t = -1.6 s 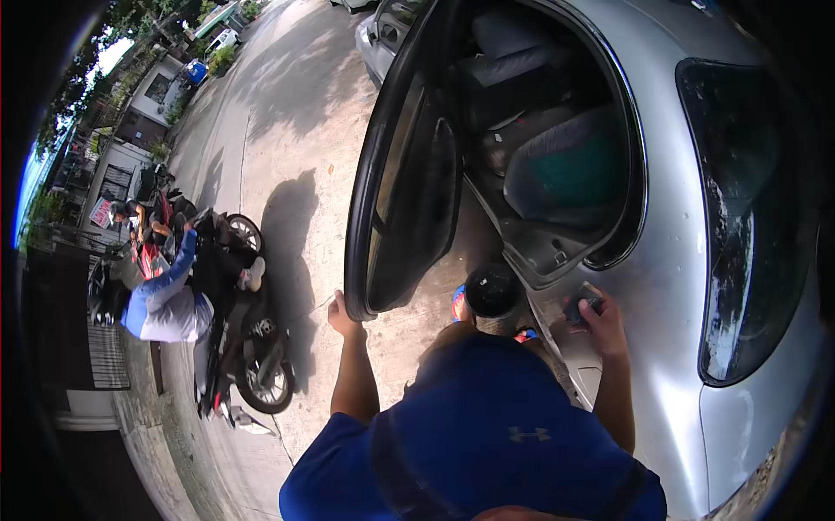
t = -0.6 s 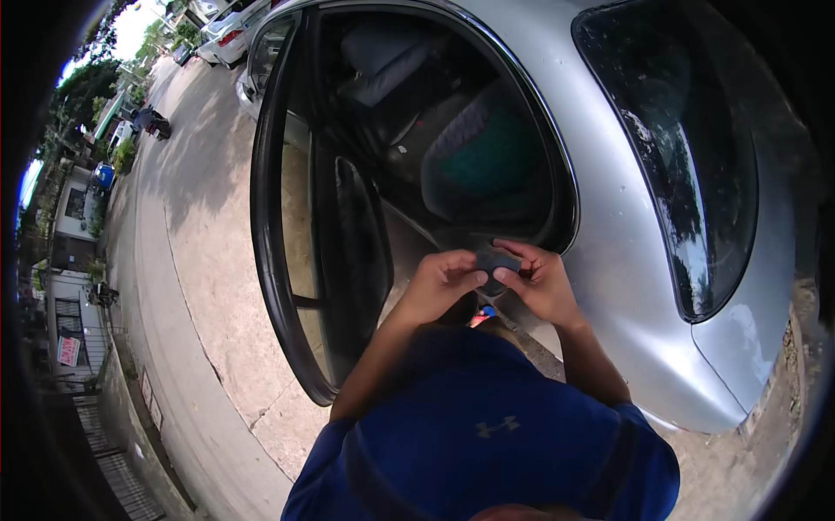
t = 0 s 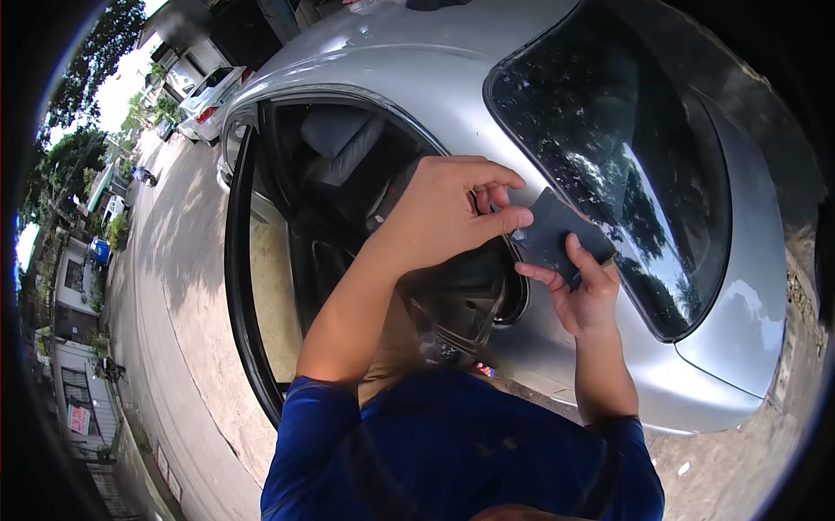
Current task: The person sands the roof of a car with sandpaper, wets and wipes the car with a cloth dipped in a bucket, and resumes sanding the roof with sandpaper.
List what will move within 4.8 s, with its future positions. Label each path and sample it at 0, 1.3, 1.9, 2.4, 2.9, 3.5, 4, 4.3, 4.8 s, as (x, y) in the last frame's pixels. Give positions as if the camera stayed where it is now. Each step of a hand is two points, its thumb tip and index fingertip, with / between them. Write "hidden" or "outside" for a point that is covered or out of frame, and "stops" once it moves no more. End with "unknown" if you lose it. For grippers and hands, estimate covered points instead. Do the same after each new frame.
dark sandpaper piece: (558, 238) (485, 14) (556, 13) outside outside outside (428, 1) outside outside
black cloth: (437, 4) (437, 4) outside (354, 18) stops
left hand: (525, 221)/(520, 189) (362, 42)/(370, 26) outside (361, 8)/(346, 8) (347, 6)/(333, 4) (345, 6)/(332, 7) (353, 7)/(338, 4) stops
right hand: (586, 235)/(556, 202) (467, 24)/(495, 9) (539, 7)/(567, 9) outside outside outside outside outside outside

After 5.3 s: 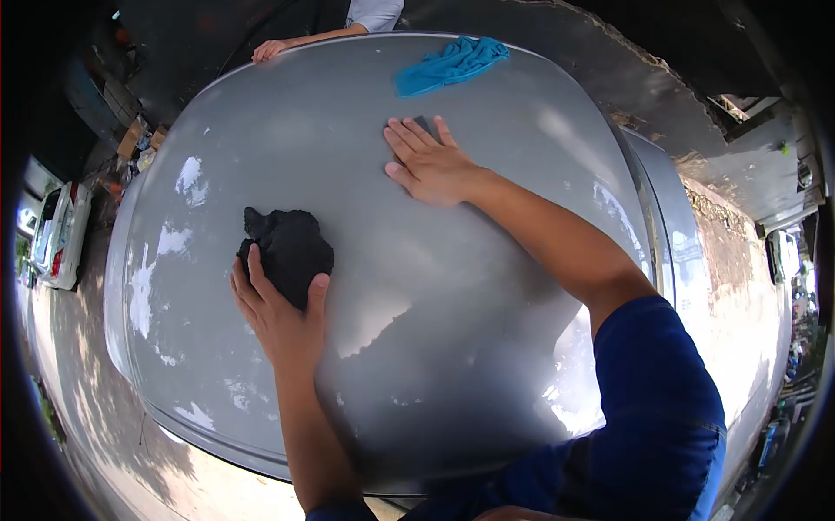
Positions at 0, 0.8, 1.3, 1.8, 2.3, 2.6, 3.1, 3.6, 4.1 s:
dark sandpaper piece: (417, 130) (523, 101) (378, 135) (357, 159) (473, 104) (483, 103) (396, 187) (527, 116) (468, 152)
left hand: (324, 274)/(251, 247) (312, 275)/(251, 254) (297, 283)/(243, 263) (291, 282)/(239, 263) (288, 279)/(237, 261) (285, 282)/(239, 264) (232, 286)/(201, 283) (240, 290)/(213, 281) (241, 288)/(217, 279)
right hand: (451, 94)/(466, 75) (479, 111)/(491, 93) (386, 105)/(400, 79) (334, 184)/(340, 145) (426, 126)/(439, 99) (434, 131)/(446, 103) (416, 155)/(427, 119) (494, 118)/(511, 101) (449, 187)/(450, 147)

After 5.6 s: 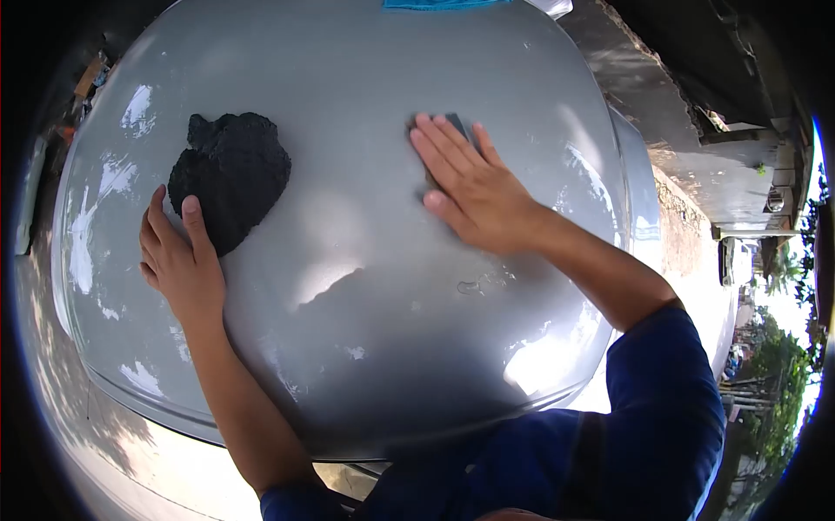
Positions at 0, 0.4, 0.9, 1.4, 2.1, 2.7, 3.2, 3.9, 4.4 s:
dark sandpaper piece: (447, 132) (459, 74) (436, 116) (420, 155) (444, 159) (355, 97) (337, 111) (310, 135) (369, 60)
black cloth: (231, 176) (231, 176) (231, 176) (231, 176) (231, 176) (207, 160) (207, 160) (205, 158) (197, 160)
left hand: (182, 200)/(154, 193) (186, 204)/(160, 194) (172, 202)/(146, 193) (185, 204)/(158, 196) (181, 200)/(152, 194) (233, 188)/(185, 151) (233, 190)/(180, 162) (226, 190)/(174, 166) (229, 188)/(167, 157)
right hand: (427, 197)/(422, 133) (431, 95)/(444, 59) (399, 146)/(421, 95) (396, 207)/(401, 143) (422, 211)/(430, 145) (327, 115)/(338, 65) unknown

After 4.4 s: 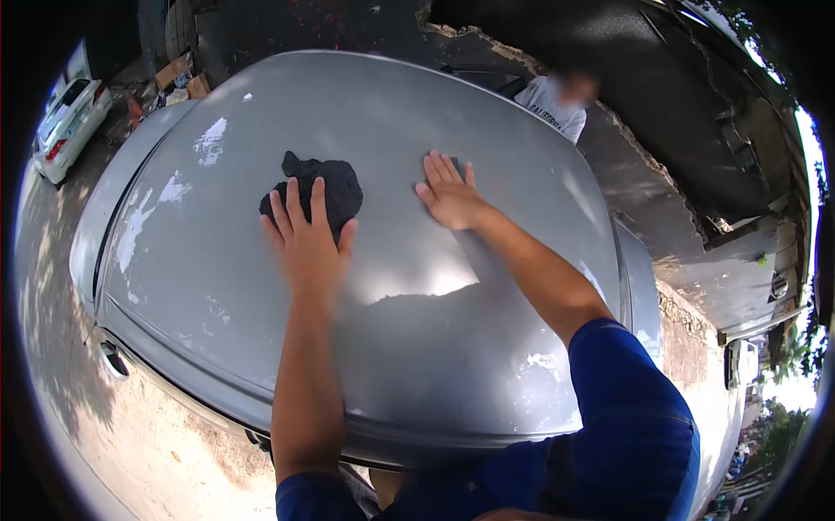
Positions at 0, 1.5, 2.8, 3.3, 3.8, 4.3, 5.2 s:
dark sandpaper piece: (445, 168) (612, 335) hidden hidden (572, 333) (546, 315) (551, 244)
black cloth: (317, 194) (302, 205) stops
left hand: (351, 218)/(320, 178) (474, 328)/(450, 271) unknown
right hand: (421, 185)/(430, 158) (599, 334)/(613, 321) unknown

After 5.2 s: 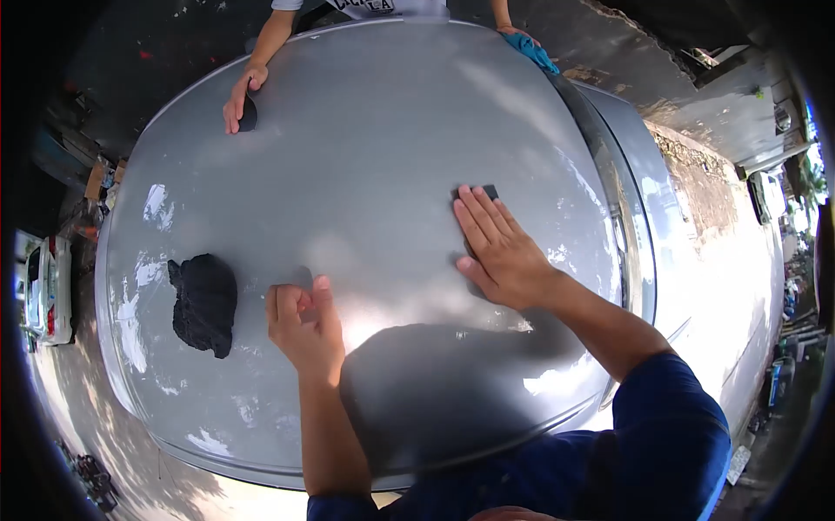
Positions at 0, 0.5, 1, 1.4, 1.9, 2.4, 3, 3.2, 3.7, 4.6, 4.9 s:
dark sandpaper piece: (479, 201) (447, 85) (460, 109) (473, 134) (397, 222) (423, 219) (547, 156) (399, 347) (427, 243) (429, 256) (444, 282)
left hand: (330, 280)/(314, 300) (312, 289)/(307, 339) (322, 297)/(322, 333) (323, 294)/(323, 333) (321, 291)/(319, 338) (319, 290)/(319, 335) (318, 282)/(313, 334) stops
right hand: (463, 258)/(463, 203) (428, 90)/(442, 68) (470, 141)/(466, 116) (467, 152)/(466, 122) (416, 251)/(400, 205) (433, 270)/(427, 216) (511, 198)/(521, 161) (447, 308)/(437, 254) (441, 294)/(428, 246) (441, 309)/(429, 262) (455, 332)/(444, 285)

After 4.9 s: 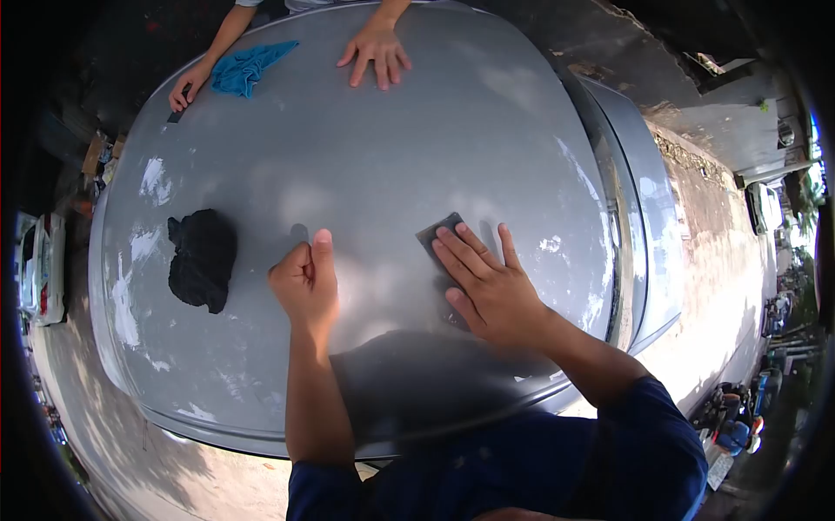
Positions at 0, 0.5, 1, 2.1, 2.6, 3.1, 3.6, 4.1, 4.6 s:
dark sandpaper piece: (442, 238) (488, 168) (481, 128) (537, 133) (551, 130) (545, 132) (544, 122) stops
left hand: (323, 231)/(308, 282) (366, 241)/(346, 248) (471, 309)/(458, 244) (456, 293)/(441, 231) (453, 300)/(445, 255) (455, 288)/(433, 228) (455, 288)/(446, 248) (451, 288)/(431, 234) (451, 285)/(431, 232)
right hand: (452, 288)/(442, 241) (490, 208)/(488, 166) (477, 161)/(477, 125) (568, 145)/(559, 116) (580, 129)/(562, 109) (560, 129)/(560, 110) (548, 127)/(546, 120) stops

